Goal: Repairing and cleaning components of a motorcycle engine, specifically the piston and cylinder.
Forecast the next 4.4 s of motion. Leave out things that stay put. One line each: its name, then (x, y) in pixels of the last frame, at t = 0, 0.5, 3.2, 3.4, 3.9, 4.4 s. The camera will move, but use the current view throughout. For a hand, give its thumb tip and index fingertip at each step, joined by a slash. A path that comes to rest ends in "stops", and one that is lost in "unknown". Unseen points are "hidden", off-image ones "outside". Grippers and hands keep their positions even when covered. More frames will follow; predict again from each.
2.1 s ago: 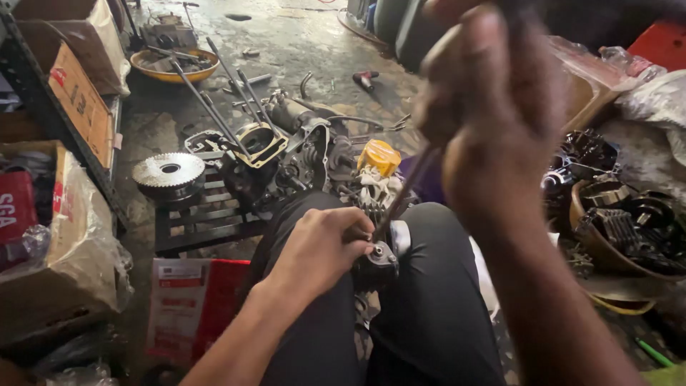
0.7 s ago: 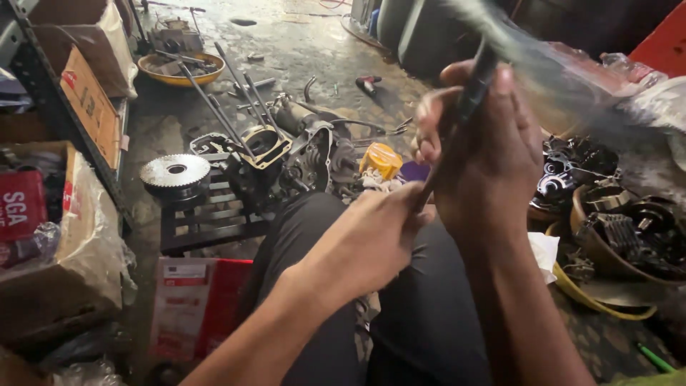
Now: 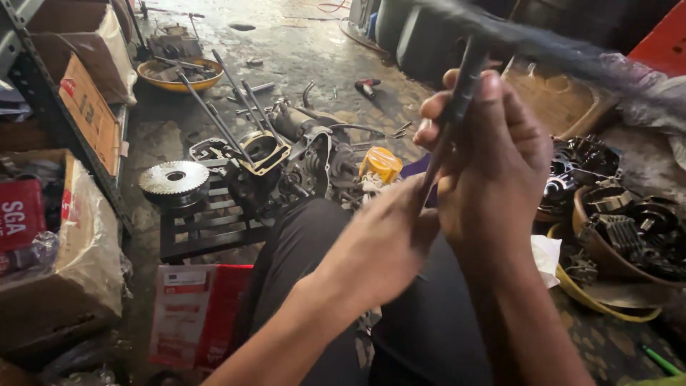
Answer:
black finned engine cylinder block: hidden hidden (373, 247) (373, 247) (373, 255) (438, 221)
left hand: (437, 216)/(438, 184) (432, 217)/(420, 214) (356, 236)/(342, 218) (351, 220)/(334, 208) (348, 234)/(329, 217) (328, 301)/(314, 292)
right hand: (489, 85)/(460, 81) (510, 85)/(500, 58) (538, 366)/(550, 366) (430, 292)/(423, 207) (389, 301)/(345, 212) (454, 224)/(461, 183)

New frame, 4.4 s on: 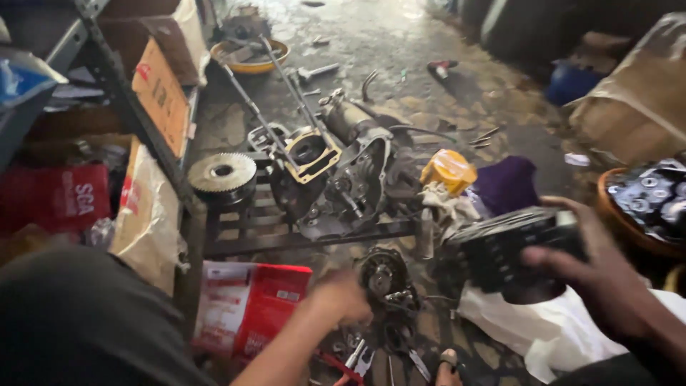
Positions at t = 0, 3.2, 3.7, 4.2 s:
black finned engine cylinder block: (509, 252) (235, 204) (181, 190) (85, 171)
beige cloth rag: (448, 206) (324, 275) (328, 274) (491, 157)
left hand: (366, 316)/(351, 302) (171, 171)/(256, 154) (205, 247)/(186, 169) (7, 142)/(63, 128)
right hand: (529, 258)/(542, 205) (341, 316)/(337, 284) (345, 307)/(339, 308) (421, 294)/(407, 276)

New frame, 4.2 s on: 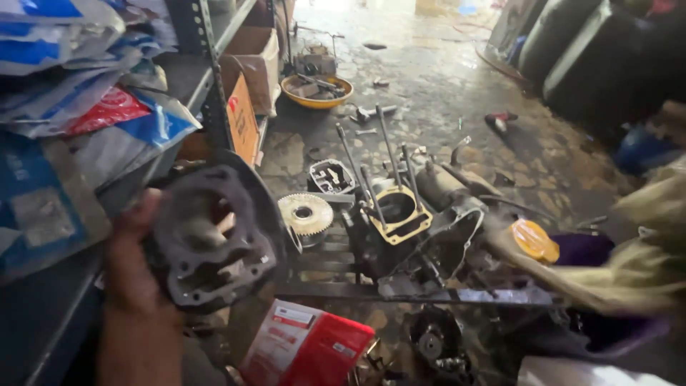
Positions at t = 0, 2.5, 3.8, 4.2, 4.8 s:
black finned engine cylinder block: (214, 236) (229, 311) hidden hidden hidden
beige cloth rag: (627, 263) hidden hidden hidden (620, 354)
yellow plastic container with lid: (534, 241) (534, 241) (534, 241) (534, 241) (598, 230)
left hand: (153, 201)/(194, 185) (175, 272)/(206, 258) (336, 292)/(297, 262) (520, 322)/(511, 317) (623, 347)/(600, 338)

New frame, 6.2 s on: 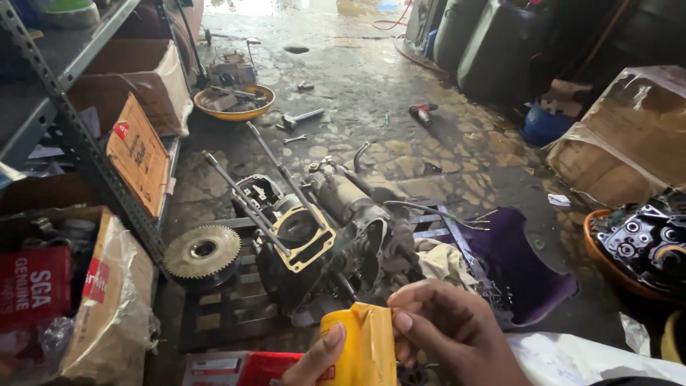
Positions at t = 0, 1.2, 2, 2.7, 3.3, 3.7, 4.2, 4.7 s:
yellow plastic container with lid: (356, 345) (341, 350) (346, 356) (341, 352) (339, 349) (345, 357) (341, 356) (335, 352)
strip of yellowish packing tape: (378, 338) (377, 339) (381, 354) (375, 351) (372, 350) (377, 360) (374, 356) (366, 357)
left hand: (331, 328)/(393, 327) (361, 345)/(314, 304) (364, 345)/(316, 317) (362, 347)/(312, 319) (356, 340)/(311, 315) (363, 355)/(315, 324) (359, 357)/(311, 324) (347, 352)/(304, 323)
right hand: (402, 319)/(392, 311) (392, 370)/(382, 329) (402, 368)/(390, 344) outside/(384, 347) (395, 374)/(384, 348) (397, 384)/(383, 359) outside/(380, 354) (388, 369)/(379, 354)

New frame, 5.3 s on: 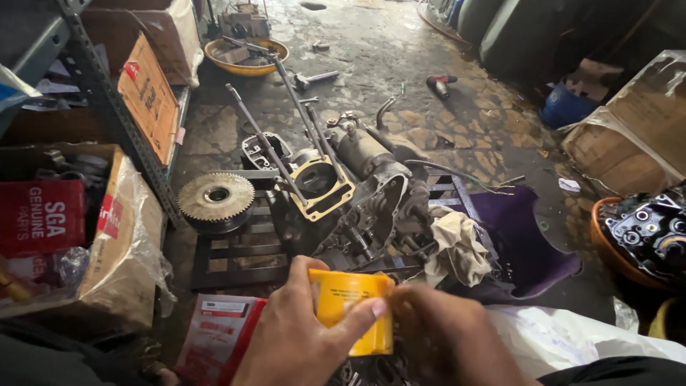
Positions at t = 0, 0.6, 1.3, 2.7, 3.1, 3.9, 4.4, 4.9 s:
yellow plastic container with lid: (350, 311) (340, 295) (326, 283) (356, 303) (387, 335) (388, 334) (352, 312) (394, 331)
strip of yellowish packing tape: (386, 306) (375, 295) (369, 274) (379, 304) (414, 269) (448, 271) (425, 315) hidden
left hand: (374, 304)/(324, 275) (368, 292)/(309, 255) (335, 268)/(325, 253) (400, 320)/(337, 264) (394, 342)/(384, 281) (379, 335)/(392, 293) (313, 271)/(365, 272) (382, 316)/(381, 296)
right hand: (400, 322)/(392, 301) (393, 323)/(383, 297) (410, 279)/(401, 269) (398, 321)/(387, 294) (416, 259)/(414, 257) (464, 213)/(457, 221) (409, 317)/(392, 269) (399, 324)/(394, 318)

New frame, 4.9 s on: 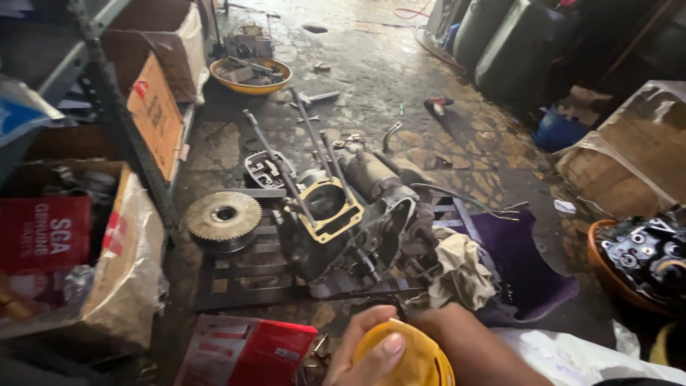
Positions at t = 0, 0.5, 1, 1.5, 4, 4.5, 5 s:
yellow plastic container with lid: (405, 358) (402, 357) (335, 303) (357, 354) (343, 307) (371, 349) (366, 350)
strip of yellowish packing tape: hidden hidden hidden outside hidden (425, 316) (412, 336)
left hand: (393, 344)/(391, 322) (413, 361)/(386, 313) (363, 306)/(310, 272) (368, 353)/(346, 309) (316, 280)/(334, 275) (355, 316)/(361, 315) (359, 321)/(350, 315)

